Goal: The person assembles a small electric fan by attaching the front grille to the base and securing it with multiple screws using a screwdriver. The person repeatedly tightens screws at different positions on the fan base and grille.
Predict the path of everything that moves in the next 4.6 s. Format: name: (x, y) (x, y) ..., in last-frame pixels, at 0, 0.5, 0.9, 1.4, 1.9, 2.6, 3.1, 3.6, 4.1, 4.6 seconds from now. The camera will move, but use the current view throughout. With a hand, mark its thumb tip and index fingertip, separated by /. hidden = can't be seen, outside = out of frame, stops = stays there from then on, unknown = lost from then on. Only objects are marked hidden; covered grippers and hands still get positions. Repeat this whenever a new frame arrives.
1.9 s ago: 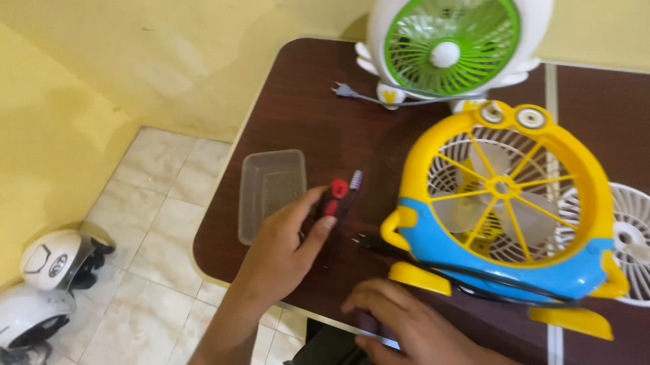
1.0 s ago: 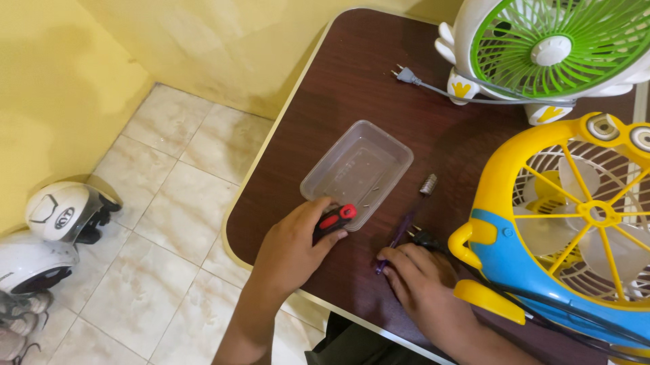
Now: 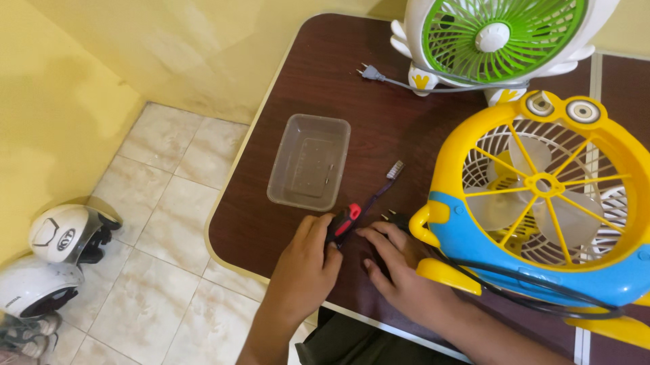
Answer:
yellow and blue fan with white back: (543, 206) (543, 206) (543, 206) (543, 206) (543, 206) (543, 206) (543, 206) (543, 206) (556, 201) (583, 208)
round white fan grille: (614, 218) (614, 218) (614, 218) (614, 218) (614, 218) outside outside stops
left hand: (334, 245)/(332, 217) (332, 241)/(324, 220) (351, 241)/(341, 219) outside outside outside outside (485, 199)/(472, 179) (454, 188)/(435, 161) (520, 227)/(504, 175)
right hand: (368, 264)/(363, 233) (370, 288)/(363, 241) outside/(417, 338) outside outside outside outside outside outside/(640, 199) outside/(623, 200)

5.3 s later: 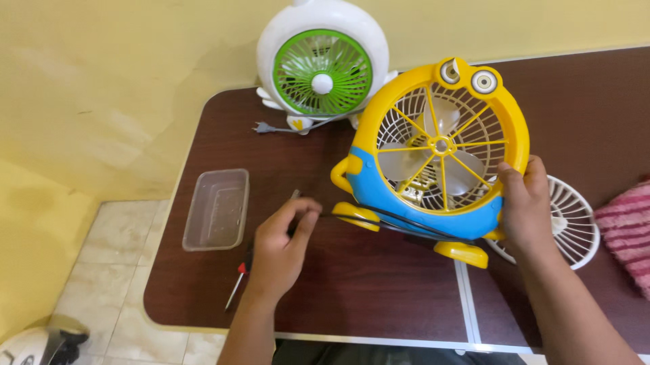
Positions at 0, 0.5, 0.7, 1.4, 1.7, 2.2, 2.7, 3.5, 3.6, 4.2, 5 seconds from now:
yellow and blue fan with white back: (439, 157) (466, 140) (472, 141) (473, 137) (498, 125) (497, 121) (501, 122) (531, 121) (535, 118) (602, 110) (505, 128)
black power cord with plug: (381, 217) (402, 209) (383, 228) (328, 216) (381, 249) (409, 264) (411, 219) (347, 255) (348, 251) (444, 9) (474, 105)
left hand: (316, 212)/(316, 208) (366, 252)/(362, 253) (342, 216)/(340, 194) (309, 204)/(318, 203) (374, 242)/(373, 240) (372, 258)/(360, 261) (467, 310)/(458, 279) (365, 213)/(343, 212) (369, 216)/(350, 217) (459, 28)/(456, 37) (402, 101)/(408, 86)
right hand: (504, 167)/(502, 164) (534, 164)/(526, 160) (541, 165)/(528, 155) (541, 166)/(544, 161) (559, 164)/(555, 158) (560, 163)/(560, 159) (567, 162)/(566, 161) (603, 165)/(596, 137) (605, 164)/(594, 137) outside (571, 173)/(592, 166)

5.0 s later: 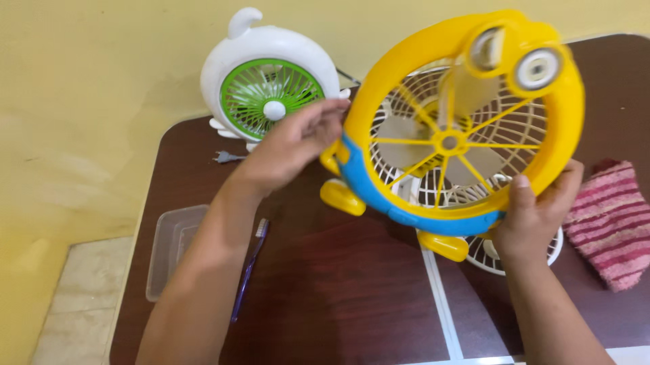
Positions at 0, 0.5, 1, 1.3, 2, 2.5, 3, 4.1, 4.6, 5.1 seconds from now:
red and black screwdriver: (213, 298) (213, 298) (213, 298) (213, 298) (213, 298) (213, 298) (209, 278) (220, 295) (266, 263) (347, 236)
yellow and blue fan with white back: (455, 137) (372, 176) (359, 203) (368, 211) (352, 211) (344, 214) (340, 210) stops
left hand: (340, 127)/(350, 109) (302, 221)/(280, 186) (286, 228)/(272, 207) (282, 241)/(287, 212) (296, 243)/(281, 214) (283, 248)/(277, 225) (223, 271)/(219, 259) (214, 306)/(206, 294) (269, 282)/(267, 267) (347, 258)/(336, 231)
right hand: (518, 177)/(539, 167) (425, 211)/(453, 172) (421, 216)/(424, 190) (416, 215)/(420, 190) (419, 217)/(412, 191) (414, 207)/(410, 198) (375, 270)/(361, 260) (293, 346)/(270, 329) (363, 347)/(339, 333) (380, 237)/(375, 213)

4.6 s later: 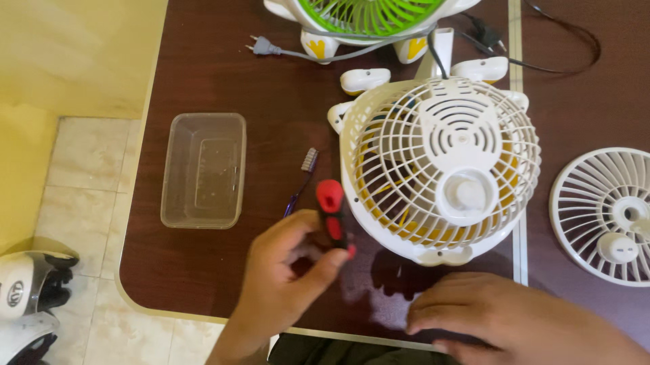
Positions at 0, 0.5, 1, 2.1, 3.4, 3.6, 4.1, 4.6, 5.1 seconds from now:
red and black screwdriver: (334, 223) (491, 223) (474, 241) (360, 140) (436, 205) (450, 220) (453, 222) (464, 229) (489, 249)
yellow and blue fan with white back: (439, 165) (439, 165) (443, 155) (447, 165) (459, 169) (462, 168) (465, 170) (470, 169) (486, 178)
left hand: (341, 254)/(339, 231) (478, 252)/(474, 212) (459, 258)/(467, 227) (368, 158)/(367, 138) (441, 227)/(431, 199) (451, 241)/(446, 209) (454, 243)/(448, 214) (464, 252)/(448, 226) (470, 261)/(463, 223)
right hand: (453, 352)/(420, 327) (540, 233)/(539, 194) (477, 231)/(481, 204) (452, 235)/(455, 197) (519, 183)/(509, 134) (521, 181)/(511, 134) (529, 184)/(517, 139) (528, 180)/(519, 136) (470, 278)/(486, 224)

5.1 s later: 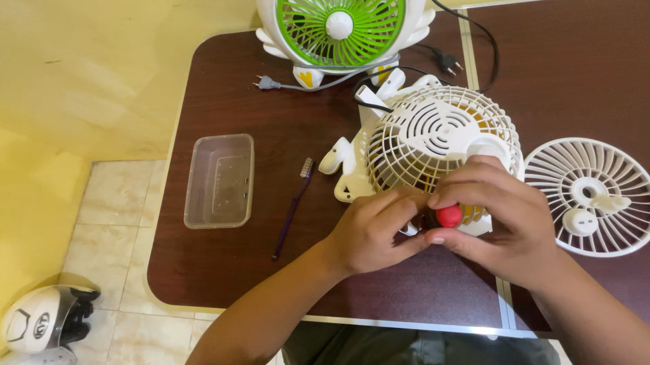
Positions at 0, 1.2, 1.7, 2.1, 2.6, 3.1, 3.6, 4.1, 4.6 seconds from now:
red and black screwdriver: (443, 217) (433, 218) (436, 214) (426, 210) (412, 210) (411, 209) (415, 217) (425, 218) (435, 213)
left hand: (438, 237)/(427, 204) (428, 243)/(428, 205) (431, 242)/(430, 206) (430, 242)/(423, 198) (426, 237)/(415, 201) (425, 241)/(416, 203) (425, 246)/(420, 209) (429, 249)/(429, 216) (451, 235)/(426, 206)
right hand: (432, 243)/(438, 197) (440, 236)/(431, 195) (441, 231)/(434, 196) (468, 210)/(446, 183) (469, 202)/(452, 190) (464, 204)/(449, 194) (465, 202)/(451, 193) (463, 201)/(453, 189) (458, 217)/(456, 190)

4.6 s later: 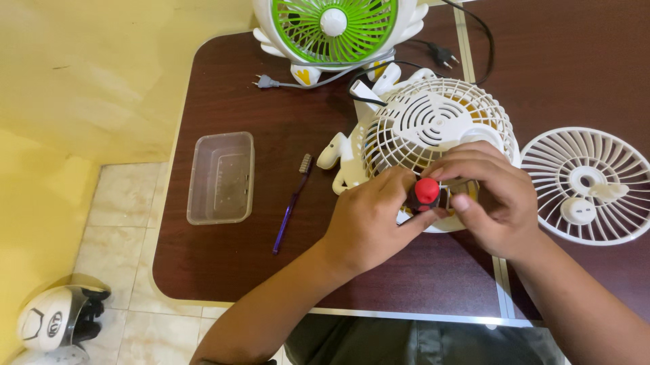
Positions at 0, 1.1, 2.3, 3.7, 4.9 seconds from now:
red and black screwdriver: (425, 196) (438, 188) (427, 192) (417, 194) (419, 194)
left hand: (441, 216)/(416, 189) (433, 225)/(417, 184) (433, 229)/(421, 180) (427, 227)/(414, 178) (425, 227)/(413, 176)
right hand: (446, 197)/(442, 172) (433, 213)/(430, 177) (431, 209)/(427, 177) stops

